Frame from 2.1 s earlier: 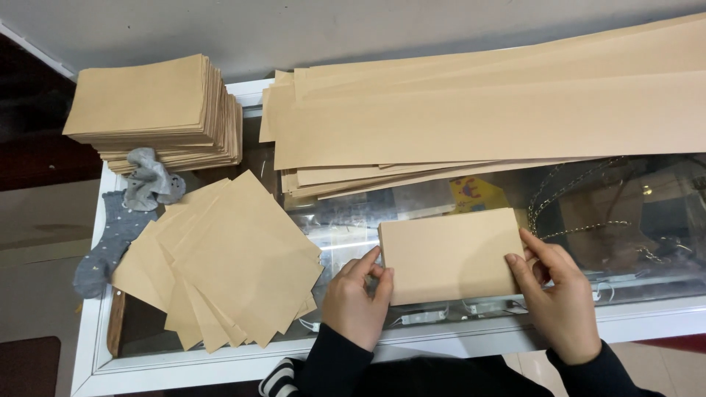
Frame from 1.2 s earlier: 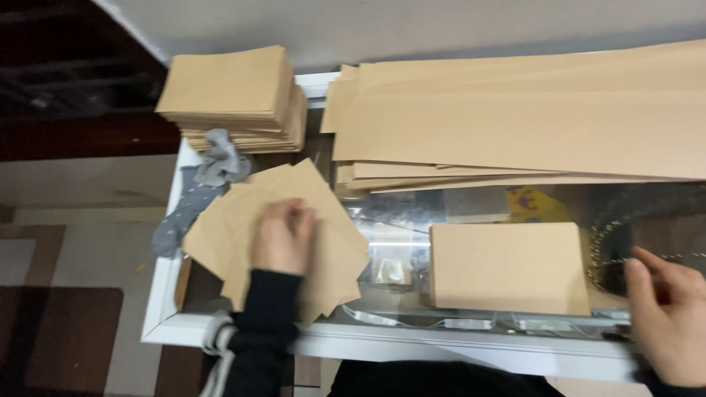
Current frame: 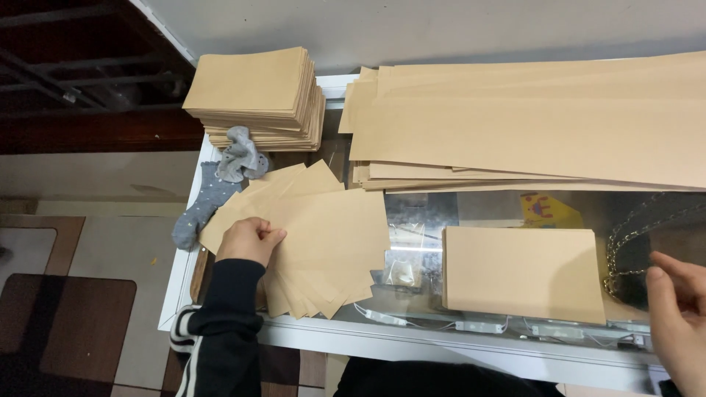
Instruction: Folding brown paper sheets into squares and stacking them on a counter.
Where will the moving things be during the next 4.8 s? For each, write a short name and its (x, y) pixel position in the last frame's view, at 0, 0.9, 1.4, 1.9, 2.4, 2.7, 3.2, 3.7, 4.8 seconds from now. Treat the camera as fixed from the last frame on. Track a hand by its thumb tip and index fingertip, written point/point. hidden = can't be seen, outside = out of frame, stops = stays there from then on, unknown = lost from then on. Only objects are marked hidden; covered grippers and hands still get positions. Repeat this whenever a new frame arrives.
bunch of brown paper sheets: (325, 234) (503, 184) (522, 192) (524, 196) (566, 194) (552, 239) (526, 271) (520, 271) (520, 271)
left hand: (280, 232)/(263, 247) (407, 199)/(405, 194) (445, 195)/(449, 182) (436, 198)/(454, 181) (457, 199)/(474, 176) (463, 241)/(457, 207) (452, 273)/(440, 245) (406, 249)/(405, 254) (280, 216)/(267, 218)
right hand: (657, 272)/(657, 255) (549, 206)/(562, 170) (584, 207)/(588, 189) (603, 203)/(596, 178) (646, 204)/(648, 199) (638, 248)/(648, 214) (603, 273)/(608, 251) (613, 271)/(624, 248) (636, 261)/(640, 240)

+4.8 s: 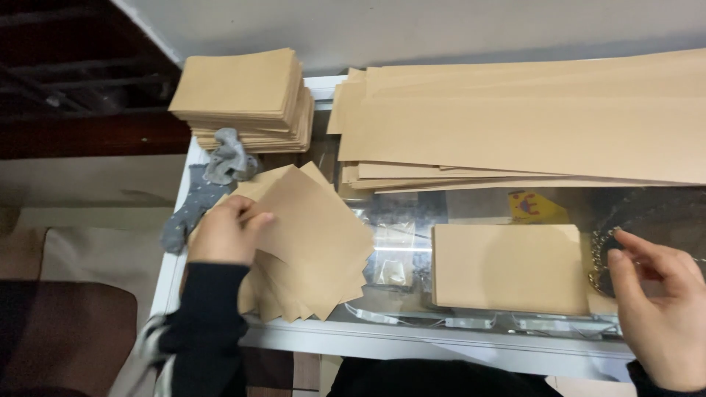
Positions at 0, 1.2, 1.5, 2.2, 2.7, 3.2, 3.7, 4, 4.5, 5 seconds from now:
bunch of brown paper sheets: (309, 229) (506, 196) (503, 196) (512, 262) (504, 271) stops
bunch of brown paper sheets: hidden (308, 235) (308, 235) (308, 235) (308, 235) (308, 239) (316, 242) (303, 214) (519, 202) (481, 216)
left hand: (269, 217)/(256, 219) (431, 203)/(442, 196) (422, 208)/(430, 197) (447, 273)/(438, 244) (434, 263)/(420, 239) (291, 220)/(255, 198) (283, 225)/(261, 206) (257, 216)/(248, 207) (425, 227)/(416, 223) (427, 224)/(413, 197)
right hand: (618, 254)/(621, 234) (567, 209)/(566, 177) (566, 208)/(559, 192) (591, 265)/(595, 243) (592, 274)/(601, 252) (617, 257)/(617, 240) (618, 255)/(617, 237) (589, 252)/(589, 235) (564, 214)/(585, 194) (549, 215)/(560, 191)

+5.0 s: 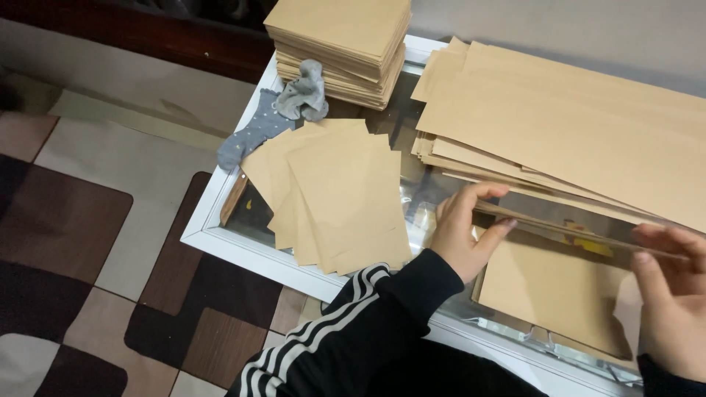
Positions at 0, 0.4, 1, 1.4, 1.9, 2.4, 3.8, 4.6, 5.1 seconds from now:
bunch of brown paper sheets: (574, 234) (619, 223) (602, 233) (674, 246) (583, 293) (583, 300) stops
bunch of brown paper sheets: (345, 202) (345, 202) (345, 202) (345, 202) (345, 202) (345, 202) (363, 211) (485, 210) (559, 235)
left hand: (512, 224)/(504, 192) (523, 206)/(530, 193) (493, 223)/(525, 205) (545, 227)/(550, 186) (506, 280)/(498, 238) (440, 247)/(438, 220) (365, 188)/(352, 151) (405, 185)/(401, 172) (543, 221)/(546, 193)
right hand: (643, 255)/(670, 233) (666, 253)/(694, 237) (651, 267)/(637, 237) outside (647, 325)/(659, 293) (661, 324)/(674, 309) (671, 322)/(686, 305) unknown

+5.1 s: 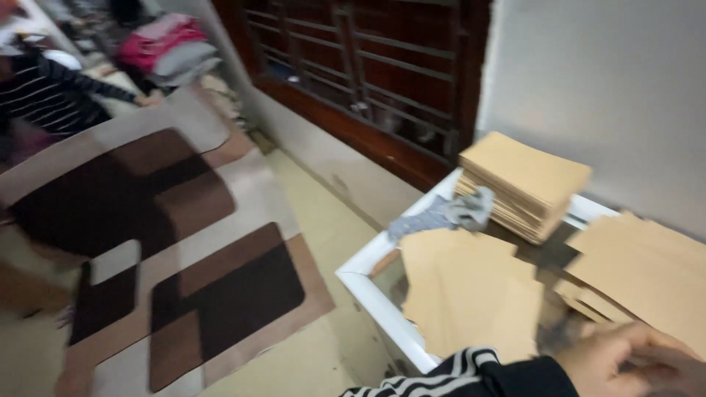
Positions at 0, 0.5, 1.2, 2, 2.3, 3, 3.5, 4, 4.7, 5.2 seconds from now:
bunch of brown paper sheets: (480, 303) (480, 303) (480, 303) (480, 303) (480, 303) (480, 303) (480, 303) (480, 303) (485, 307) (489, 319)
left hand: (674, 374)/(684, 354) (653, 389)/(692, 385) (692, 390)/(684, 349) outside outside outside outside/(642, 332) (468, 296)/(460, 256) (468, 262)/(464, 256) (468, 274)/(469, 260)

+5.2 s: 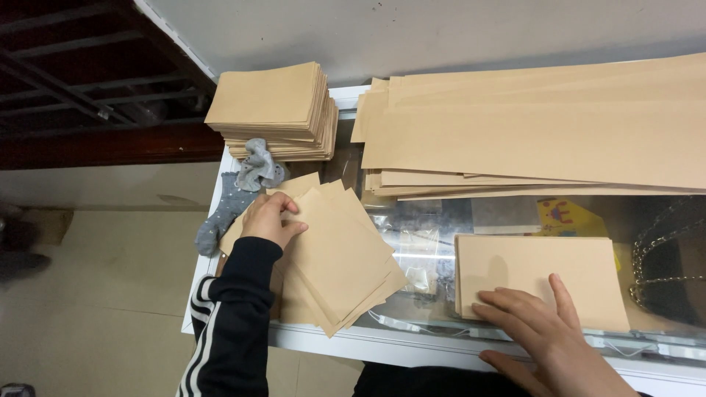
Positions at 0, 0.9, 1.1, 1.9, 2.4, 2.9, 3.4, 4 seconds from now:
bunch of brown paper sheets: (340, 254) (437, 199) (515, 198) (515, 207) (537, 194) (550, 275) (536, 275) (539, 277)
left hand: (303, 227)/(295, 215) (357, 213)/(354, 209) (425, 207)/(424, 201) (434, 220)/(440, 208) (439, 206)/(449, 198) (473, 291)/(464, 256) (479, 290)/(448, 252) (478, 322)/(450, 264)
right hand: (485, 354)/(474, 307) (513, 231)/(544, 166) (567, 210)/(590, 168) (572, 218)/(579, 186) (606, 212)/(600, 205) (648, 290)/(640, 253) (623, 293)/(636, 267) (595, 337)/(601, 294)

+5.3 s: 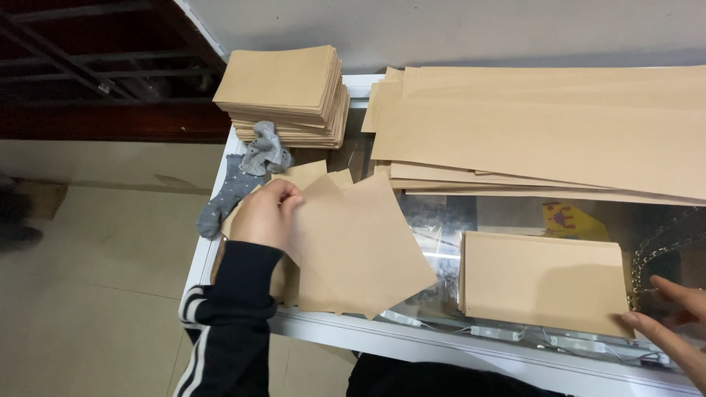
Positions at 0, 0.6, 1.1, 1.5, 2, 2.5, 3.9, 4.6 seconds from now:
bunch of brown paper sheets: (353, 245) (370, 267) (346, 202) (584, 221) (539, 202) (542, 198) (576, 244) (547, 279)
left hand: (294, 199)/(295, 204) (330, 235)/(330, 230) (277, 211)/(271, 199) (461, 214)/(443, 201) (470, 204)/(469, 196) (460, 198)/(468, 191) (465, 224)/(466, 206) (493, 328)/(458, 252)
right hand: (632, 318)/(656, 274) (444, 339)/(433, 294) (461, 295)/(466, 242) (635, 210)/(648, 185) (612, 209)/(612, 190) (615, 212)/(610, 189) (661, 265)/(647, 232) (625, 303)/(638, 269)

